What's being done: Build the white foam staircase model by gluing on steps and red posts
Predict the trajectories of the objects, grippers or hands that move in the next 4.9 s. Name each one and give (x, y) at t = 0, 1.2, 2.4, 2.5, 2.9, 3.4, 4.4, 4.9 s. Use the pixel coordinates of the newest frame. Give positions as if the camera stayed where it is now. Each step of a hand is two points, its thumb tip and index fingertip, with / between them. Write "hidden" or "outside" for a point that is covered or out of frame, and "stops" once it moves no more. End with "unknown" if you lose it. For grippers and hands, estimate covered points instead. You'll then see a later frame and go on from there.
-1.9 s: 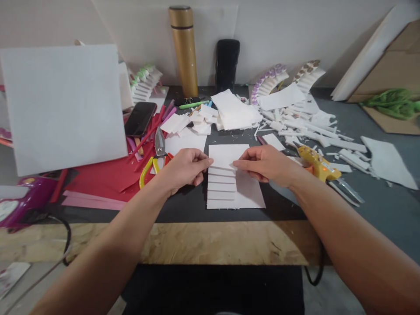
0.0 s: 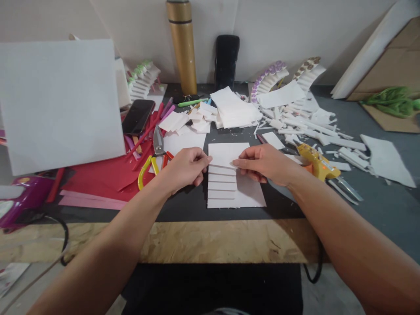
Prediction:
left hand: (210, 158)/(205, 167) (212, 156)/(206, 166) (212, 160)/(210, 166) (213, 160)/(210, 167) (211, 160)/(207, 168) (214, 159)/(208, 165) (205, 143)/(198, 148) (188, 132)/(186, 132)
right hand: (227, 165)/(243, 171) (232, 162)/(244, 170) (229, 172)/(243, 173) (229, 172)/(243, 173) (230, 170)/(242, 172) (231, 171)/(244, 174) (266, 172)/(274, 183) unknown

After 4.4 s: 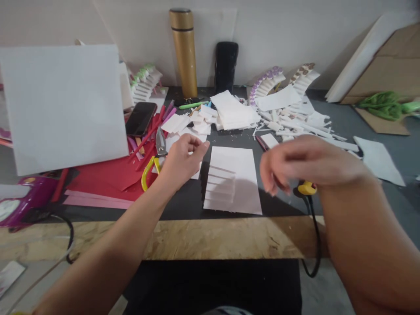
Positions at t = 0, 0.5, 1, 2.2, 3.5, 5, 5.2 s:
yellow hot glue gun: (307, 186) (307, 186) (307, 186) (312, 100) (294, 113) (282, 133) (284, 133)
small white foam step piece: (176, 124) (176, 124) (176, 124) (173, 108) (210, 134) (243, 149) (244, 150)
left hand: (207, 144)/(200, 149) (191, 134)/(189, 134) (173, 122)/(172, 117) (175, 115)/(179, 112) (209, 143)/(211, 128) (240, 161)/(242, 137) (236, 161)/(247, 138)

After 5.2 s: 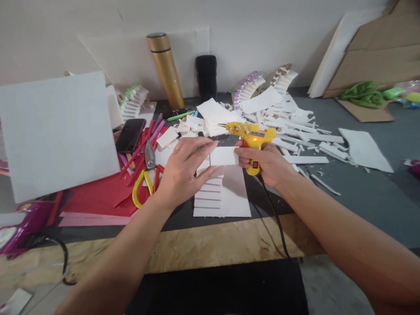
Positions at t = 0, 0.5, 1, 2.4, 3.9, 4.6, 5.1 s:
yellow hot glue gun: (253, 137) (248, 139) (248, 141) (249, 140) (260, 92) (237, 140) (231, 145)
small white foam step piece: (224, 156) (222, 154) (225, 157) (220, 147) (166, 129) (184, 138) (190, 140)
left hand: (217, 167)/(222, 145) (218, 167)/(224, 148) (220, 174)/(226, 159) (223, 166)/(215, 137) (159, 129)/(173, 138) (169, 133)/(191, 136) (180, 137)/(195, 140)
right hand: (235, 151)/(239, 148) (233, 153)/(238, 150) (234, 150)/(239, 150) (230, 153)/(235, 152) (237, 110)/(237, 124) (226, 148)/(229, 165) (220, 155)/(226, 169)

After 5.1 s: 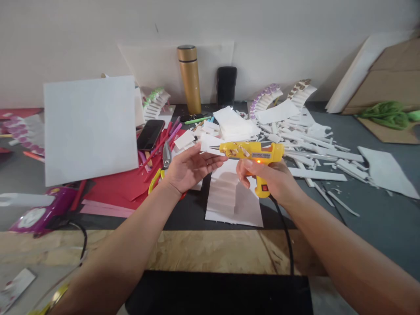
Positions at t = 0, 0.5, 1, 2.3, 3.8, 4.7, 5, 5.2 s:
left hand: (202, 141)/(216, 145) (204, 143)/(217, 145) (205, 144)/(216, 145) (193, 137)/(208, 132) (196, 141)/(209, 136) (206, 150)/(214, 139) (205, 149)/(213, 139) (203, 148)/(212, 139)

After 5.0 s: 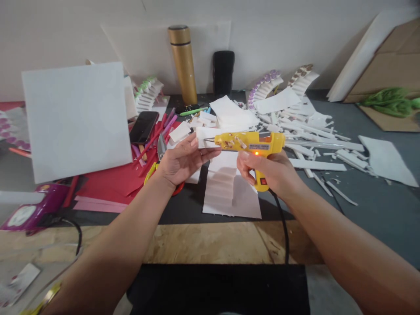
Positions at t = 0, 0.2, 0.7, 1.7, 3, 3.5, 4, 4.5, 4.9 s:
yellow hot glue gun: (253, 143) (253, 142) (255, 140) (258, 138) (264, 134) (301, 148) (316, 172) (312, 170) (312, 170)
small white foam step piece: (208, 137) (207, 136) (204, 134) (200, 131) (196, 128) (197, 129) (203, 131) (211, 140) (221, 142)
left hand: (200, 140)/(209, 130) (197, 139)/(208, 130) (192, 135)/(204, 125) (189, 134)/(201, 121) (184, 128)/(198, 126) (186, 129)/(199, 123) (191, 135)/(200, 132) (208, 144)/(215, 131) (229, 159)/(215, 126)
right hand: (238, 153)/(249, 170) (239, 151)/(251, 171) (240, 149)/(253, 168) (244, 145)/(255, 166) (265, 130)/(248, 158) (304, 130)/(296, 149) (319, 158)/(303, 174) (301, 162)/(316, 158) (230, 158)/(228, 147)

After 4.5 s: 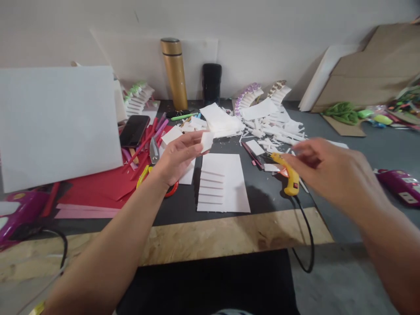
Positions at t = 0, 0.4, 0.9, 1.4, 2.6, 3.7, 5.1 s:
small white foam step piece: (205, 142) (214, 144) (218, 153) (216, 161) stops
left hand: (204, 145)/(208, 134) (221, 159)/(208, 130) (198, 146)/(199, 152) (205, 151)/(199, 165) (205, 157)/(198, 172) (207, 158)/(199, 171) (207, 159)/(200, 169)
right hand: (280, 160)/(291, 156) (222, 158)/(220, 149) (226, 162)/(227, 151) (223, 169)/(223, 157) (223, 171)/(224, 159) (225, 167)/(228, 157) (223, 166)/(234, 175)

